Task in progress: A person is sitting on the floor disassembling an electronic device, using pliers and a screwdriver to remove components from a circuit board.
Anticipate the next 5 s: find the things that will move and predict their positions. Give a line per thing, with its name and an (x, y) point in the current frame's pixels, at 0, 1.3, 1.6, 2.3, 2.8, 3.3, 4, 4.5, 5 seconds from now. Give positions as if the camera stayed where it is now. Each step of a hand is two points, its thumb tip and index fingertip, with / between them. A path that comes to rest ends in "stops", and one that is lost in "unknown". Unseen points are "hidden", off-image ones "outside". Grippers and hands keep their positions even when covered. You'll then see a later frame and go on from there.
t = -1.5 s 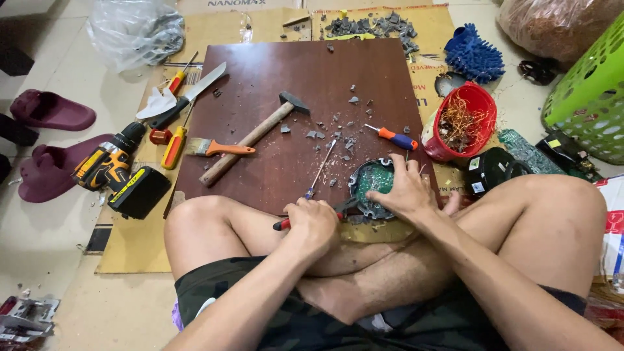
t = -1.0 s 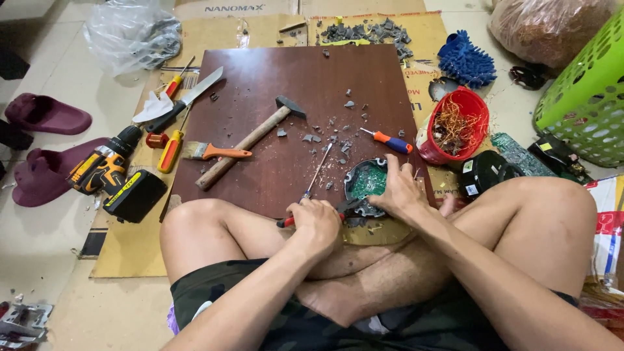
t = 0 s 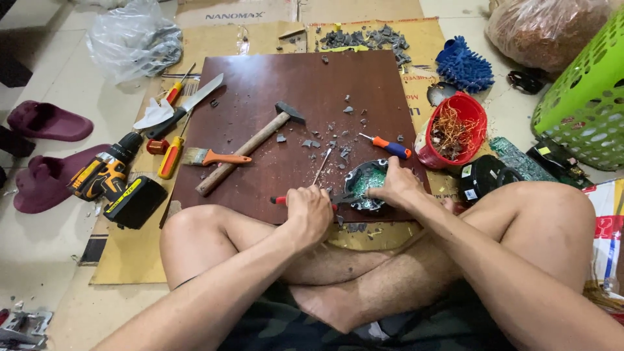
red and black pliers: (316, 202) (320, 198) (320, 191) (321, 191) (321, 206) (322, 199) (333, 215) (332, 215) (344, 225)
left hand: (320, 201)/(314, 202) (324, 201)/(321, 197) (323, 200)/(326, 183) (324, 200)/(336, 186) (335, 200)/(332, 198) (324, 199)/(319, 204) (336, 211)/(330, 215) (328, 210)/(321, 203) (349, 220)/(344, 226)
right hand: (364, 192)/(387, 167) (369, 191)/(387, 167) (370, 190)/(387, 166) (368, 191)/(385, 164) (365, 187)/(388, 163) (367, 188)/(386, 161) (391, 162)/(388, 170) stops

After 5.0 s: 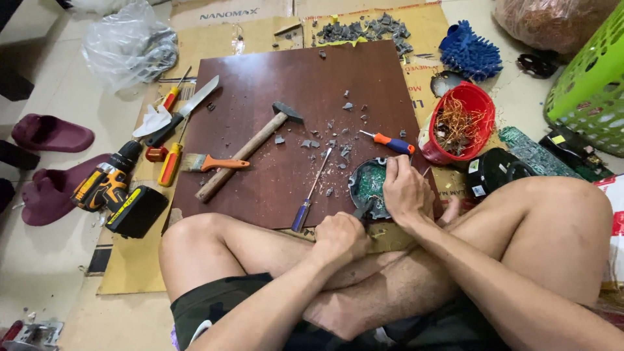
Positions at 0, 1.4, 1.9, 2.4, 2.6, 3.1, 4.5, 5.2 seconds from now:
red and black pliers: (346, 229) (332, 219) (342, 230) (334, 209) (333, 208) (334, 214) (332, 204) (339, 228)
left hand: (351, 224)/(346, 230) (341, 224)/(336, 224) (365, 225)/(362, 232) (343, 210)/(340, 216) (340, 206)/(339, 202) (338, 207)/(335, 200) (332, 207)/(334, 204) (354, 218)/(345, 219)
right hand: (391, 162)/(390, 167) (384, 155)/(386, 167) (378, 153)/(379, 164) (379, 156)/(384, 169) (380, 157)/(384, 169) (380, 156)/(382, 163) (371, 205)/(375, 141) (374, 203)/(387, 164)

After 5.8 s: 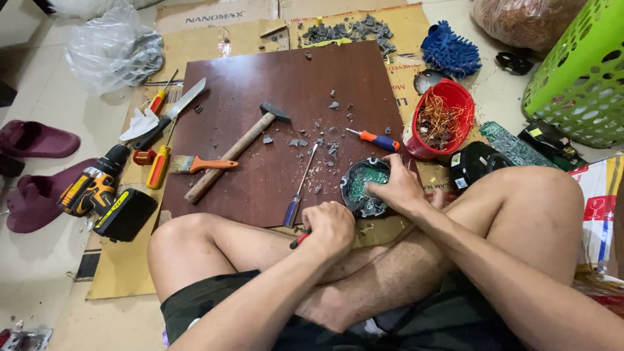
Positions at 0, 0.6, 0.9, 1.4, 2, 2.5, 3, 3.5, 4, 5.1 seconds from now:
red and black pliers: (329, 226) (329, 211) (329, 208) (348, 232) (368, 239) (368, 232) (328, 229) (318, 214) (320, 220) (325, 226)
left hand: (337, 217)/(331, 221) (334, 213)/(327, 197) (333, 212)/(330, 189) (367, 225)/(359, 241) (376, 216)/(382, 225) (364, 197)/(370, 199) (342, 226)/(337, 227) (322, 214)/(321, 224) (324, 211)/(323, 225) (329, 219)/(325, 221)
right hand: (366, 188)/(384, 161) (382, 160)/(392, 162) (383, 161)/(393, 165) (386, 152)/(391, 163) (378, 153)/(384, 163) (396, 162)/(395, 176) (384, 165)/(379, 160) (366, 199)/(358, 193) (362, 200)/(357, 190) (370, 206)/(365, 196)

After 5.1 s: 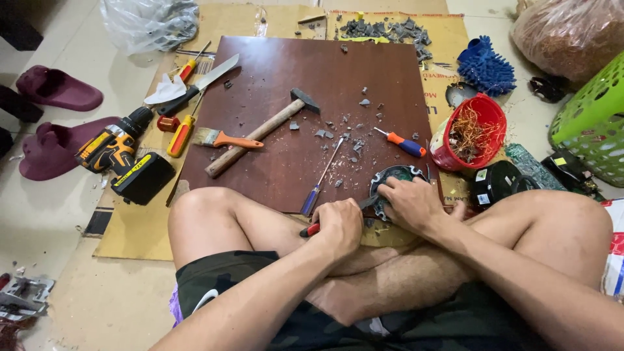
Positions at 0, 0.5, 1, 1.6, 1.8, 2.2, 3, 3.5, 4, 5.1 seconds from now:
red and black pliers: (340, 216) (341, 218) (342, 221) (341, 186) (341, 184) (345, 185) (355, 214) (370, 234) (400, 230) (324, 204)
round housing with green circuit board: (398, 193) (399, 194) (399, 189) (398, 177) (396, 175) (394, 170) (393, 185) (393, 188) (394, 182) (386, 184)
left hand: (346, 210)/(341, 213) (346, 213)/(341, 213) (348, 216)/(341, 212) (347, 182)/(342, 177) (349, 182)/(345, 174) (353, 181)/(350, 174) (362, 220)/(356, 227) (382, 235)/(378, 243) (409, 207)/(413, 216) (333, 194)/(327, 202)
right hand: (387, 204)/(384, 193) (390, 204)/(393, 196) (388, 192)/(392, 190) (391, 182)/(410, 147) (390, 182)/(405, 143) (392, 182)/(398, 140) (396, 156)/(390, 156) (390, 157)/(385, 160) (412, 157)/(406, 165) (392, 195)/(390, 188)

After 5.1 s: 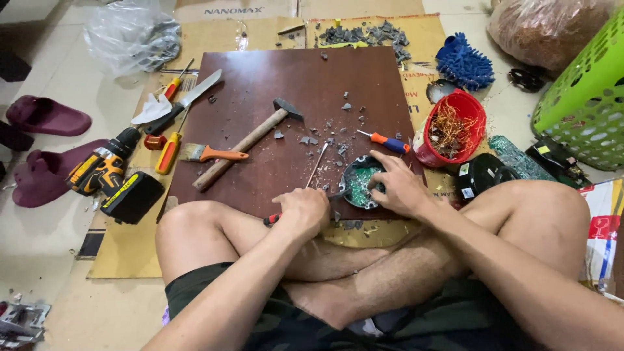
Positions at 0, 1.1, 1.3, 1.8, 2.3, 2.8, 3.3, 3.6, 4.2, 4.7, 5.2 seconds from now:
red and black pliers: (308, 207) (319, 212) (315, 213) (316, 210) (318, 207) (316, 205) (318, 201) (321, 197) (333, 210) (336, 212) (339, 220)
left hand: (316, 197)/(311, 205) (329, 199)/(314, 207) (328, 197)/(313, 205) (328, 197)/(317, 208) (328, 193)/(318, 204) (321, 201)/(318, 196) (320, 198)/(322, 186) (326, 196)/(328, 187) (347, 210)/(335, 201) (345, 205)/(340, 199) (357, 229)/(354, 231)
right hand: (375, 193)/(372, 186) (367, 201)/(369, 195) (365, 203)/(368, 194) (368, 190)/(366, 187) (367, 189)/(359, 190) (365, 194)/(367, 187) (369, 192)/(372, 186) (368, 190)/(373, 186) (371, 191)/(375, 188) (376, 191)/(380, 187) (387, 163)/(394, 141)

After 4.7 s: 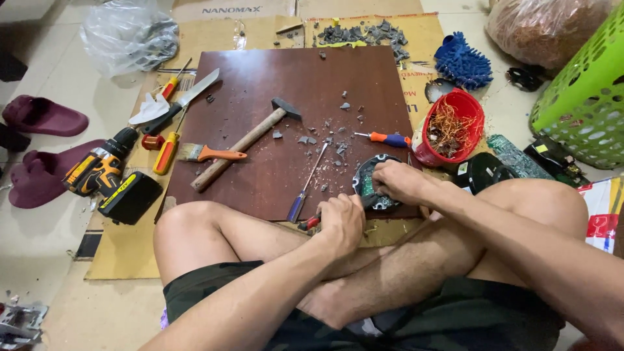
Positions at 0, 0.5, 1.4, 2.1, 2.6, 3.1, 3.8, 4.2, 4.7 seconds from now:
red and black pliers: (339, 213) (342, 221) (341, 220) (347, 230) (338, 213) (337, 214) (333, 215) (341, 220) (346, 231)
left hand: (348, 206)/(343, 200) (360, 229)/(357, 232) (348, 221)/(344, 218) (366, 229)/(359, 236) (340, 210)/(338, 215) (349, 229)/(342, 225) (345, 212)/(342, 219) (350, 213)/(345, 212) (364, 231)/(357, 239)
right hand: (379, 192)/(383, 188) (390, 164)/(397, 142) (390, 167)/(390, 165) (386, 160)/(394, 161) (399, 164)/(404, 172) (393, 160)/(394, 170) (389, 162)/(391, 175) stops

